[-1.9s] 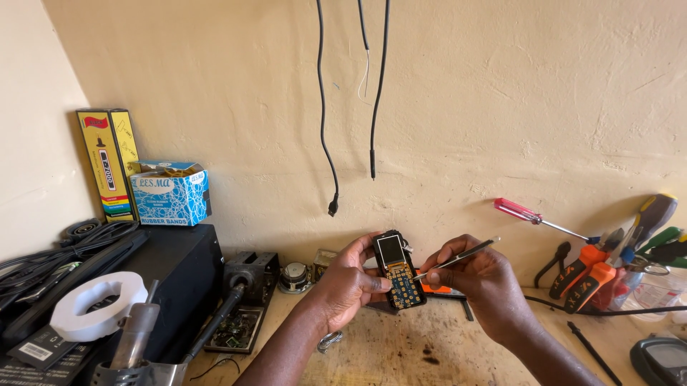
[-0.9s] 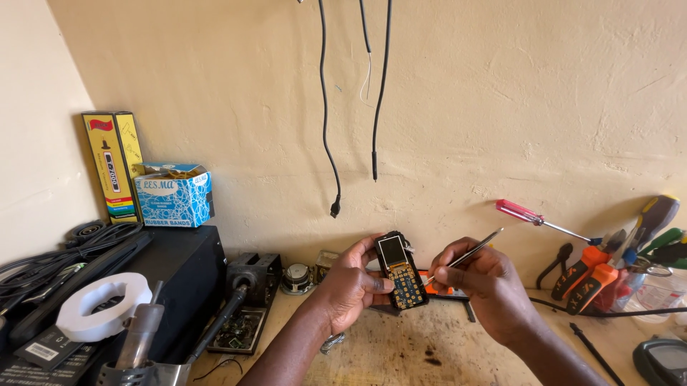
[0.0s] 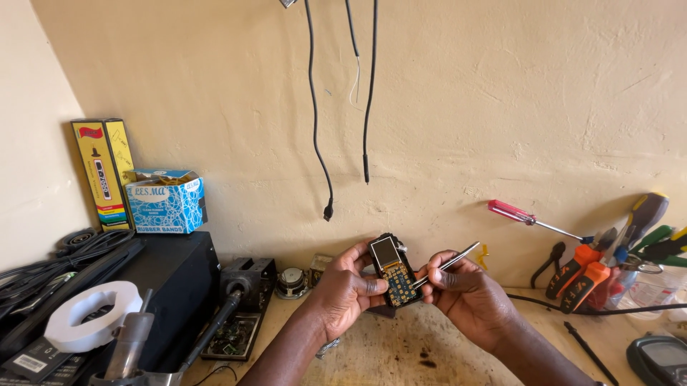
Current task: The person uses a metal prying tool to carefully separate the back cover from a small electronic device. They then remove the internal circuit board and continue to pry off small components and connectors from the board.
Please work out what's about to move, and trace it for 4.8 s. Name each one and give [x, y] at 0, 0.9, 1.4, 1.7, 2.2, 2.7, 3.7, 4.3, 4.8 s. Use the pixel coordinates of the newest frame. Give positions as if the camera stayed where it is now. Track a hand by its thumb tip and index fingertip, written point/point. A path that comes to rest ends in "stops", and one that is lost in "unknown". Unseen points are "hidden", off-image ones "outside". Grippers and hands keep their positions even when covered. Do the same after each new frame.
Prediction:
metal tweezers: [447, 265] [424, 278] [447, 232] [455, 266] [455, 270] [453, 274] [451, 273] [454, 269] [452, 277]
black phone casing: [396, 272] [419, 330] [396, 318] [391, 312] [390, 311] [390, 309] [389, 304] stops
phone circuit board with screen: [394, 271] [421, 324] [398, 308] [393, 301] [393, 299] [391, 297] stops
left hand: [385, 284]/[385, 241] [398, 266]/[407, 293] [405, 269]/[419, 298] [390, 264]/[417, 292] [388, 262]/[419, 290] [388, 260]/[416, 290] [385, 256]/[415, 281] stops
right hand: [428, 275]/[432, 273] [433, 301]/[417, 305] [441, 246]/[424, 252] [422, 276]/[421, 272] [423, 281]/[422, 281] [420, 285]/[418, 282] [421, 282]/[418, 273] [426, 273]/[420, 273] [420, 285]/[413, 278]

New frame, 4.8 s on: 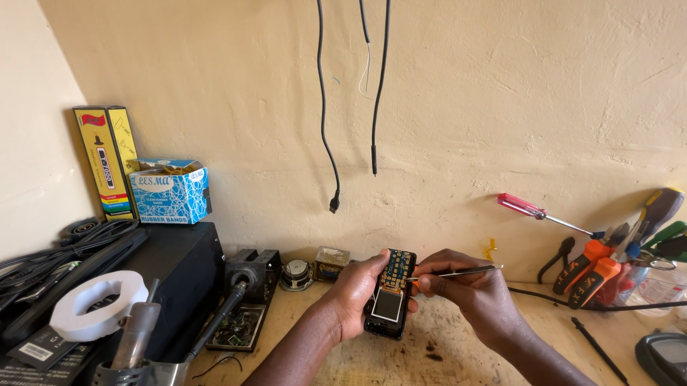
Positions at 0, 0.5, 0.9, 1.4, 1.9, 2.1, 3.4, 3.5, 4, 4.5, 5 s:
metal tweezers: [454, 273] [454, 283] [453, 272] [453, 266] [465, 257] [463, 259] [459, 271] [459, 271] [463, 275] [464, 272] [468, 277]
phone circuit board with screen: [392, 286] [390, 285] [386, 279] [387, 281] [393, 287] [394, 288] [401, 291] stops
left hand: [386, 249]/[414, 272] [386, 249]/[413, 272] [381, 246]/[410, 269] [383, 246]/[413, 272] [388, 250]/[415, 271] [388, 250]/[414, 272] [398, 250]/[423, 274] [395, 251]/[420, 272] [397, 252]/[426, 279] [396, 248]/[424, 281] [394, 246]/[419, 270]
right hand: [421, 281]/[415, 273] [414, 288]/[412, 278] [424, 277]/[414, 269] [431, 268]/[419, 265] [437, 258]/[427, 253] [433, 262]/[424, 255] [423, 264]/[413, 258] [422, 265]/[415, 263] [419, 269]/[412, 261] [421, 269]/[417, 268] [421, 276]/[414, 273]

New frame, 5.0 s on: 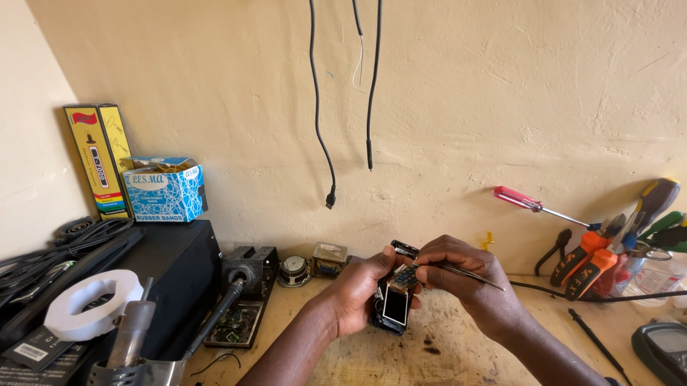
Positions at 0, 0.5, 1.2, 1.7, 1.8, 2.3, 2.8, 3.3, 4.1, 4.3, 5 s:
metal tweezers: [467, 273] [466, 273] [452, 288] [440, 307] [438, 306] [437, 308] [440, 299] [440, 305] [436, 305] [436, 304] [440, 298]
black phone casing: [393, 289] [389, 287] [390, 274] [393, 266] [394, 265] [398, 268] stops
left hand: [392, 243]/[417, 267] [394, 243]/[411, 266] [384, 235]/[401, 256] [386, 234]/[410, 242] [387, 236]/[409, 241] [396, 242]/[413, 242] stops
right hand: [419, 273]/[412, 270] [419, 272]/[411, 269] [407, 288]/[410, 282] [415, 292]/[409, 280] [416, 290]/[412, 277] [407, 282]/[405, 261] [407, 286]/[406, 269] [410, 292]/[401, 272] stops

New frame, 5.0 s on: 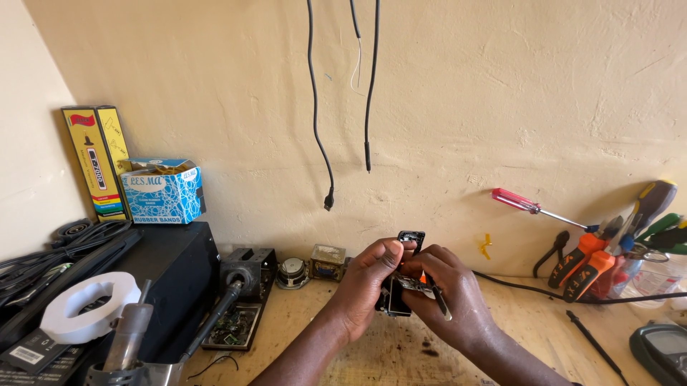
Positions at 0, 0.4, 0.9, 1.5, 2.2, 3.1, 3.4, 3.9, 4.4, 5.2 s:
metal tweezers: [439, 298] [441, 304] [439, 306] [437, 306] [447, 295] [456, 273] [441, 285] [442, 282] [444, 279] [453, 273]
black phone casing: [401, 271] [403, 272] [403, 273] [403, 273] [398, 271] [395, 279] [396, 280] [397, 277] [397, 275] [384, 265]
phone circuit board with screen: [406, 286] [406, 288] [407, 288] [407, 288] [403, 284] [410, 277] [411, 279] [412, 277] stops
left hand: [399, 244]/[416, 246] [401, 246]/[418, 247] [402, 246]/[419, 247] [402, 247]/[417, 247] [390, 240]/[415, 248] [395, 243]/[419, 262] [399, 247]/[420, 263] [398, 250]/[419, 258] [397, 249]/[414, 250] [378, 240]/[395, 238]
right hand: [412, 292]/[400, 276] [410, 292]/[405, 281] [410, 292]/[403, 280] [410, 290]/[404, 279] [406, 281]/[398, 274] [413, 276]/[416, 284] [407, 282]/[410, 271] [410, 277]/[412, 280] [409, 271]/[411, 275] [409, 273]/[406, 268]

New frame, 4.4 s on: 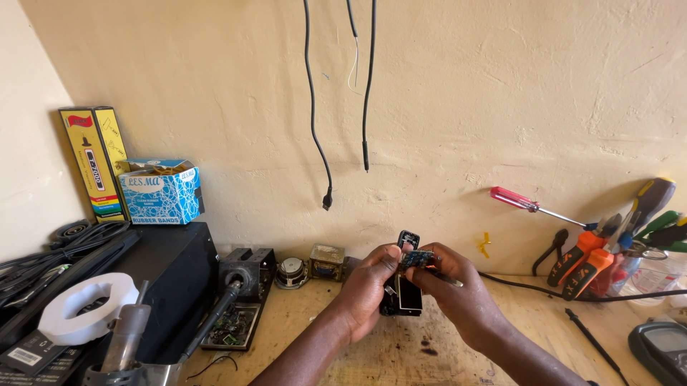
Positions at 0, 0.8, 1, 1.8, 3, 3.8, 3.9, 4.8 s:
metal tweezers: [443, 278] [452, 271] [467, 266] [492, 267] hidden [461, 313] [442, 325] [454, 339]
black phone casing: [396, 273] [383, 264] [392, 267] [474, 360] [465, 282] [444, 268] stops
phone circuit board with screen: [413, 274] [417, 276] [425, 268] [439, 258] [387, 289] [386, 345] [376, 347] [390, 304]
left hand: [396, 248]/[413, 248] [377, 239]/[394, 237] [382, 241]/[405, 250] [427, 275]/[416, 246] [393, 278]/[394, 266] [386, 341]/[397, 324] [376, 347]/[386, 324] [385, 298]/[389, 276]
right hand: [408, 270]/[410, 274] [408, 271]/[405, 266] [418, 263]/[419, 266] [448, 245]/[443, 240] [455, 307]/[457, 283] [452, 307]/[449, 317] [457, 315]/[441, 319] [418, 288]/[415, 279]

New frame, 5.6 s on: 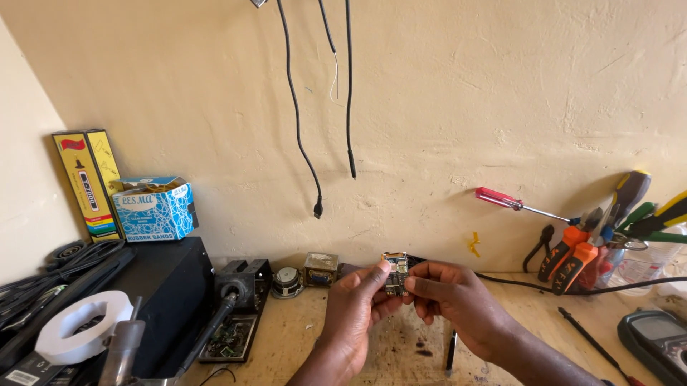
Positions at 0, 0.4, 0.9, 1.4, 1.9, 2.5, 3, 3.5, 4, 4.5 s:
left hand: [386, 263]/[393, 273] [401, 284]/[406, 274] [403, 287]/[408, 275] [401, 288]/[404, 272] [398, 286]/[394, 268] [399, 290]/[390, 268] [405, 294]/[400, 272] [408, 295]/[402, 272] [405, 292]/[396, 268] [392, 283]/[392, 271]
right hand: [405, 281]/[406, 292] [407, 272]/[408, 286] [413, 271]/[409, 288] [411, 271]/[406, 286] [412, 275]/[401, 281] [409, 280]/[403, 278] [409, 278]/[407, 281] [413, 279]/[410, 286] stops

